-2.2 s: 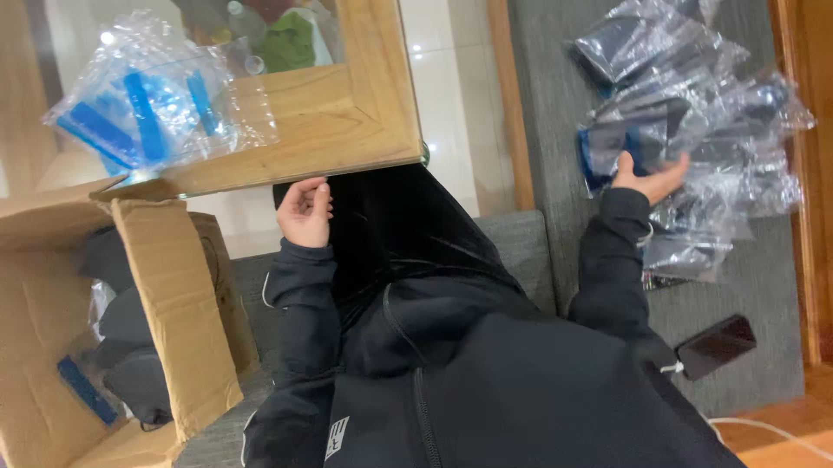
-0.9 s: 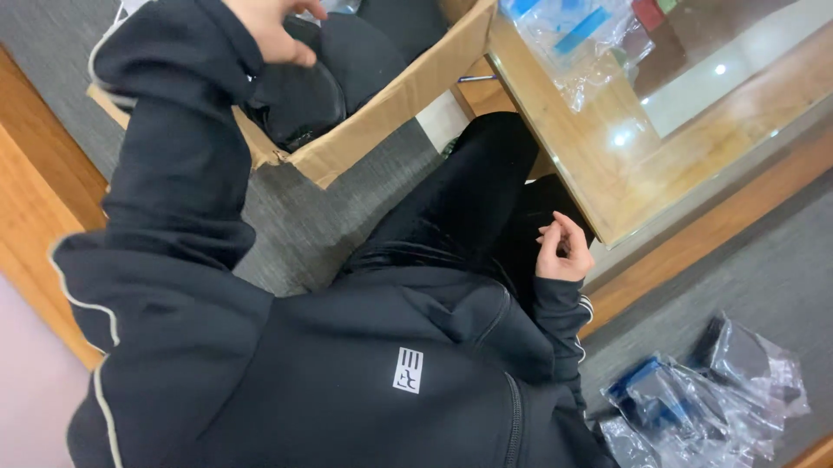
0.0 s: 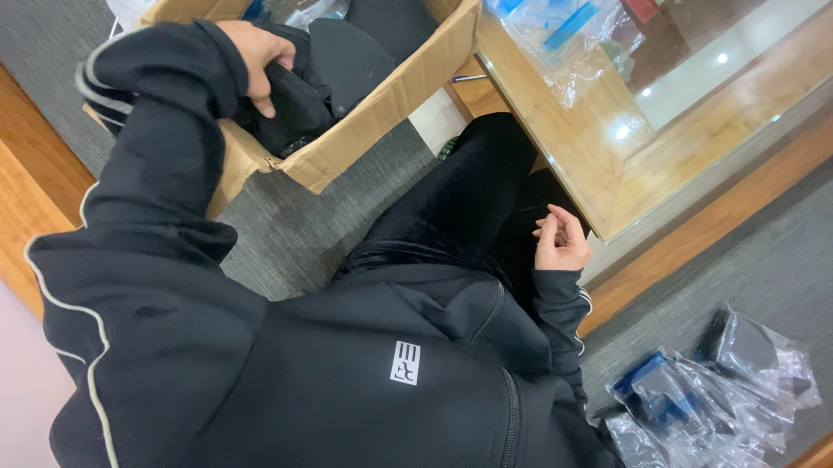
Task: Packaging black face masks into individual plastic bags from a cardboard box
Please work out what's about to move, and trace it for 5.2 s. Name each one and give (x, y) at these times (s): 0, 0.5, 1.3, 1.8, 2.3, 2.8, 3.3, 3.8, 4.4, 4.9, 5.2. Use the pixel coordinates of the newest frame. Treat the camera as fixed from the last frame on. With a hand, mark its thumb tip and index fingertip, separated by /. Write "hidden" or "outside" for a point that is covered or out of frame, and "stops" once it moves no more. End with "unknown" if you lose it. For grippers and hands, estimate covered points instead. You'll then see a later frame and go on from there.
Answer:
stack of black face masks: (289, 104) (519, 34) (639, 161) (652, 155) (608, 152) (596, 139) (575, 141) (558, 139) (552, 142) (558, 145) (561, 152)
left hand: (267, 113)/(282, 69) (486, 42)/(489, 3) (608, 168)/(670, 137) (630, 174)/(646, 119) (598, 172)/(591, 159) (589, 159)/(560, 136) (555, 176)/(550, 152) (551, 170)/(544, 136) (546, 174)/(542, 146) (549, 175)/(548, 147) (549, 180)/(551, 157)
right hand: (553, 215)/(549, 207) (570, 199)/(576, 184) (614, 185)/(658, 169) (622, 181)/(651, 176) (607, 180)/(651, 168) (600, 185)/(651, 167) (599, 185)/(608, 178) (629, 190)/(636, 194) (611, 192)/(638, 186) (579, 188)/(633, 171) (561, 190)/(610, 166)

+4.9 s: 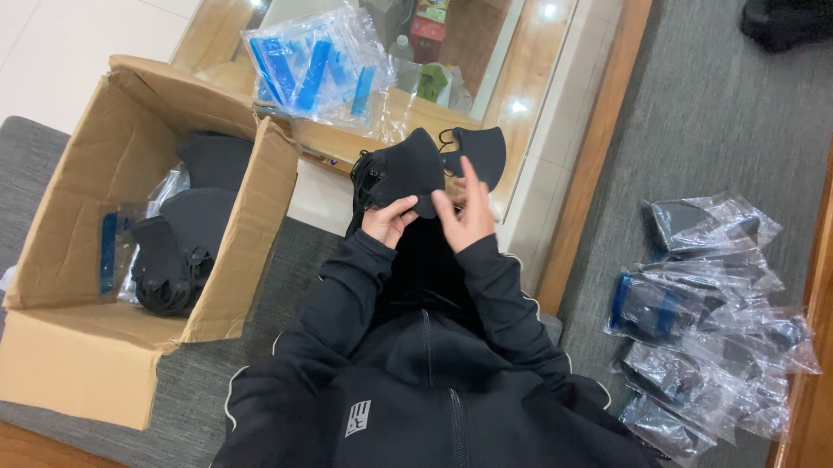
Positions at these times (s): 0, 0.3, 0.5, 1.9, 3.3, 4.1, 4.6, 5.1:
left hand: (417, 197)/(404, 176) (418, 201)/(412, 182) (419, 195)/(416, 180) (415, 195)/(406, 180) (408, 192)/(407, 182) (415, 200)/(411, 189) (417, 189)/(410, 187) (420, 190)/(417, 193)
right hand: (437, 195)/(466, 159) (430, 204)/(449, 165) (431, 205)/(450, 169) (442, 192)/(445, 184) (483, 179)/(493, 164) (423, 205)/(446, 165) (433, 197)/(447, 165) (435, 196)/(442, 165)

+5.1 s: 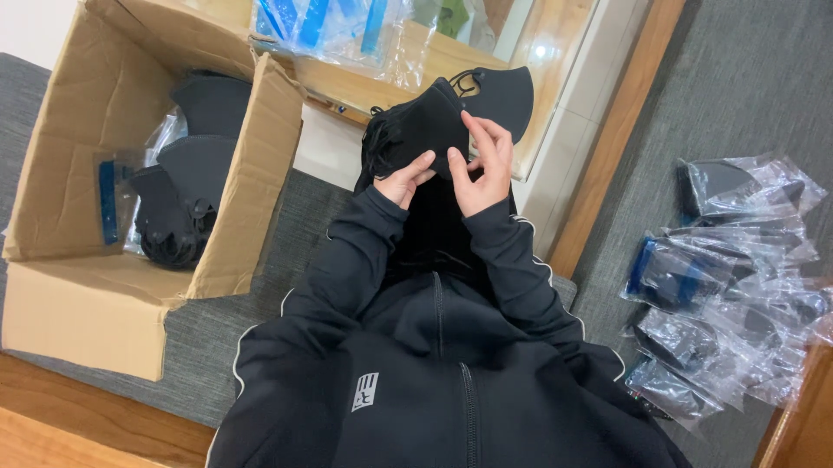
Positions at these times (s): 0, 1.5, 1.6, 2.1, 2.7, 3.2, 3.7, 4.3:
stack of black face masks: (422, 129) (408, 119) (408, 120) (413, 121) (418, 128) stops
left hand: (436, 142)/(433, 145) (418, 140)/(415, 132) (419, 141)/(418, 132) (423, 141)/(423, 133) (433, 152)/(423, 131) (435, 151)/(431, 136) (438, 148)/(440, 155) (438, 147)/(433, 149)
right hand: (453, 149)/(463, 113) (510, 126)/(517, 122) (512, 127)/(521, 120) (504, 132)/(527, 110) (504, 131)/(518, 110) (453, 149)/(472, 113) (461, 141)/(469, 115) (456, 146)/(463, 116)

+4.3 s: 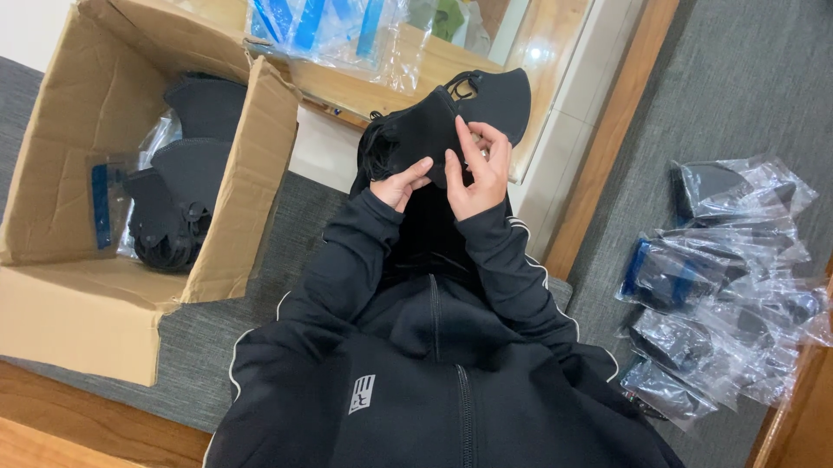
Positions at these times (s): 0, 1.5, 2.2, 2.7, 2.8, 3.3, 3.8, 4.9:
left hand: (434, 148)/(429, 151) (416, 142)/(423, 136) (425, 156)/(424, 142) (423, 151)/(419, 140) (424, 152)/(418, 139) (426, 155)/(424, 145) (428, 152)/(425, 150) (431, 159)/(423, 147)
right hand: (452, 148)/(459, 118) (515, 131)/(521, 125) (500, 140)/(515, 121) (501, 141)/(517, 121) (507, 141)/(522, 118) (480, 142)/(475, 126) (463, 151)/(459, 126) (456, 152)/(459, 122)

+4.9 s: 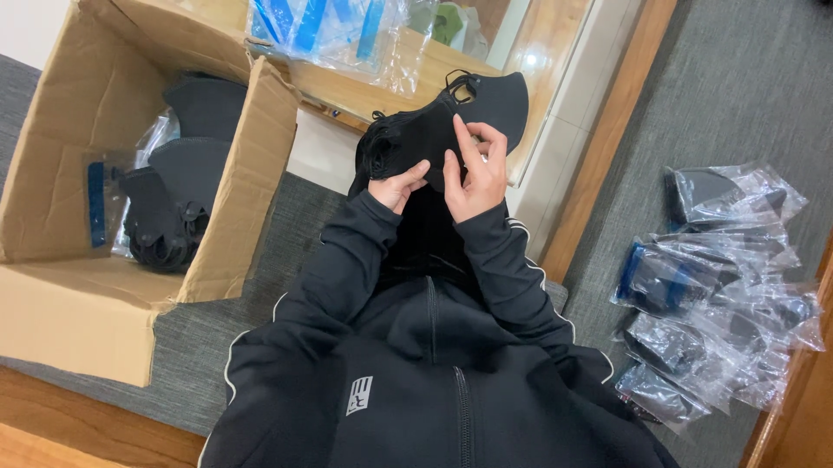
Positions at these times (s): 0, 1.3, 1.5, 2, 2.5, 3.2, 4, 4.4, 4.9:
left hand: (429, 157)/(422, 145) (423, 152)/(417, 142) (426, 150)/(419, 145) (414, 141)/(419, 137) (422, 146)/(421, 141) (429, 159)/(427, 151) (436, 156)/(434, 164) (435, 155)/(428, 152) (429, 160)/(424, 151)
right hand: (455, 149)/(458, 118) (438, 162)/(430, 151) (452, 151)/(455, 143) (509, 133)/(512, 131) (508, 134)/(530, 117) (440, 157)/(467, 114) (452, 147)/(462, 121) (452, 151)/(461, 126) (437, 172)/(438, 158)

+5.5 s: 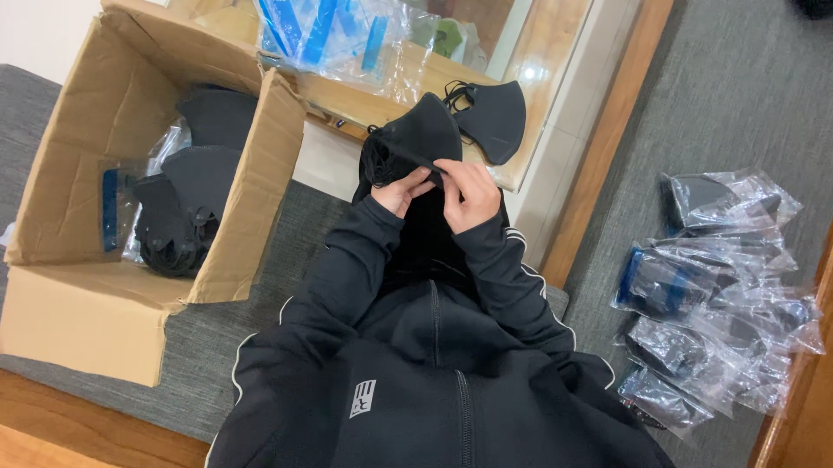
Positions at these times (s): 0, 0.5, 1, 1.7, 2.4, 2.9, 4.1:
left hand: (430, 165)/(422, 151) (415, 156)/(422, 155) (414, 150)/(421, 157) (418, 168)/(417, 146) (427, 156)/(425, 161) (425, 161)/(424, 159) (416, 157)/(424, 159)
right hand: (446, 170)/(434, 163) (502, 138)/(508, 134) (511, 136)/(538, 123) (569, 391)/(563, 382) (465, 151)/(458, 123) (445, 160)/(444, 138) (499, 134)/(502, 132)

